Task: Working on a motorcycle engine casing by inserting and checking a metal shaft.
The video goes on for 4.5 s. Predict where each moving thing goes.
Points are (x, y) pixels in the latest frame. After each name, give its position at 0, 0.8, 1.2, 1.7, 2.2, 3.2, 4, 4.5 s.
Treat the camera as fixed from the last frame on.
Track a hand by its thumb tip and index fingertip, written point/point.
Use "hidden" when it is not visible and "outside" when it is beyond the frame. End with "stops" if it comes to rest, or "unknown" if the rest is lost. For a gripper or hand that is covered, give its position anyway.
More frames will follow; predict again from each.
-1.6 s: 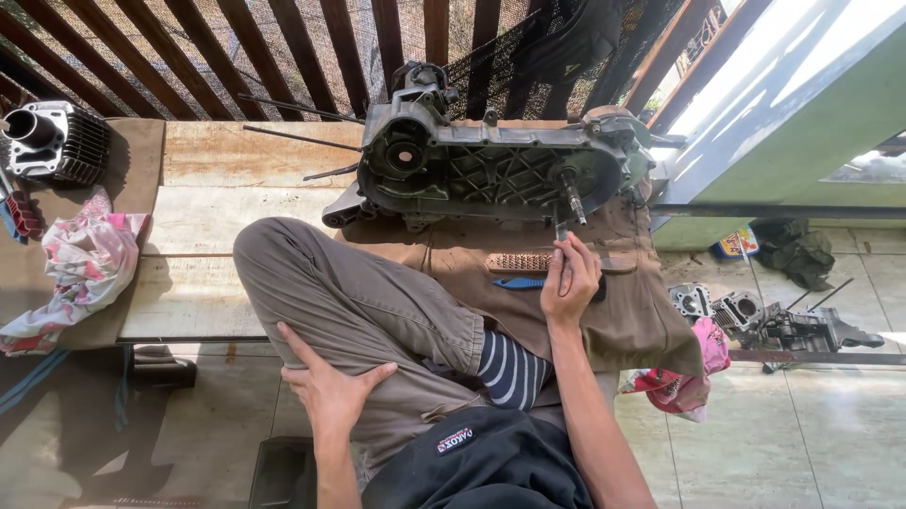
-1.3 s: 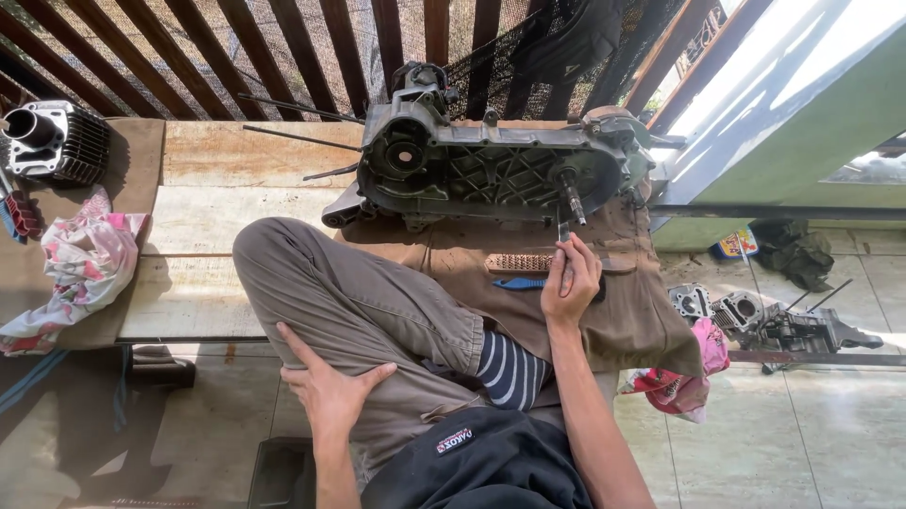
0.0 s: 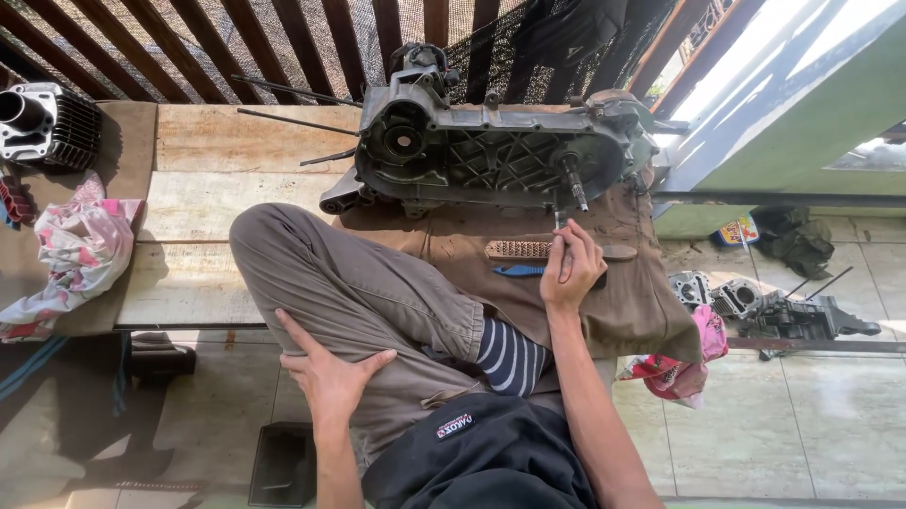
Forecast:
small scraper knife with brown handle: (561, 235) (562, 233) (565, 233) (578, 232) (582, 222) (581, 226) (570, 226) (574, 224)
right hand: (557, 239)/(553, 231) (557, 232)/(554, 228) (561, 232)/(558, 227) (572, 232)/(571, 228) (584, 221)/(577, 220) (579, 222)/(572, 217) (569, 226)/(563, 220) (571, 222)/(562, 216)

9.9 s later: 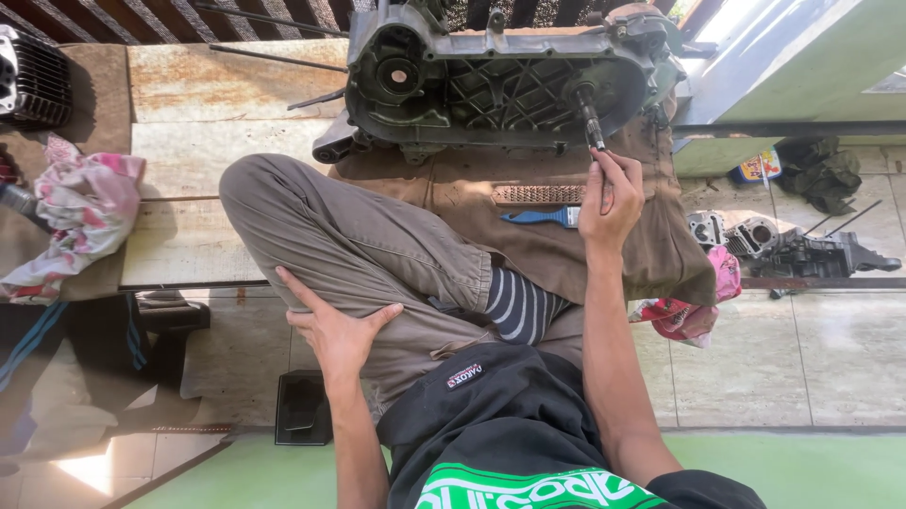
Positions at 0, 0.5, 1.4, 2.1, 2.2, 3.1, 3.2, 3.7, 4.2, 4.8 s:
right hand: (595, 163)/(590, 150) (598, 168)/(591, 157) (583, 168)/(572, 164) (594, 170)/(584, 162) (592, 163)/(584, 157) (579, 164)/(569, 159) (590, 160)/(582, 155) (581, 166)/(571, 160) (590, 163)/(581, 157) (585, 171)/(577, 163)

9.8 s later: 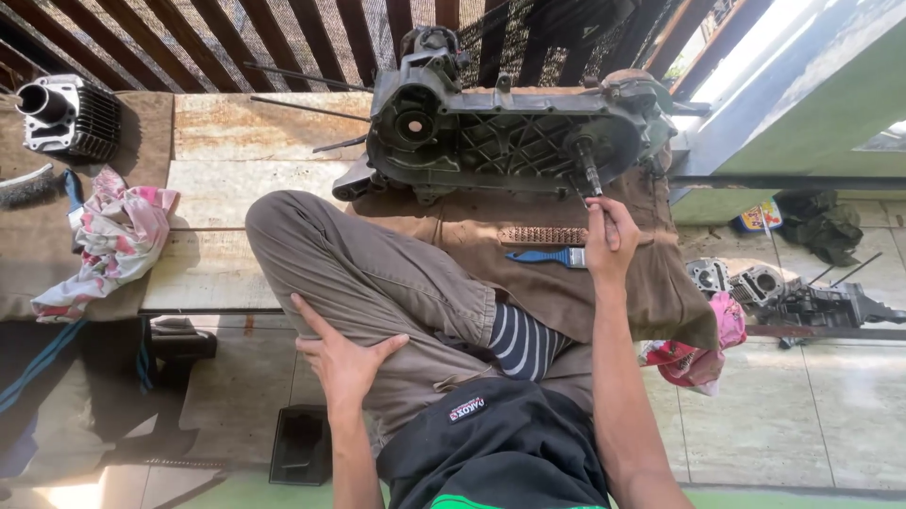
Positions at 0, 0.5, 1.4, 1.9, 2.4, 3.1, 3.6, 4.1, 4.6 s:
small scraper knife with brown handle: (597, 205) (591, 210) (579, 210) (601, 206) (584, 210) (586, 208) (598, 206) (579, 215) (592, 212)
right hand: (594, 208)/(586, 204) (589, 213)/(582, 209) (577, 213)/(571, 207) (603, 203)/(595, 198) (583, 208)/(578, 204) (583, 210)/(577, 200) (596, 205)/(593, 199) (577, 217)/(573, 210) (592, 212)/(587, 208)

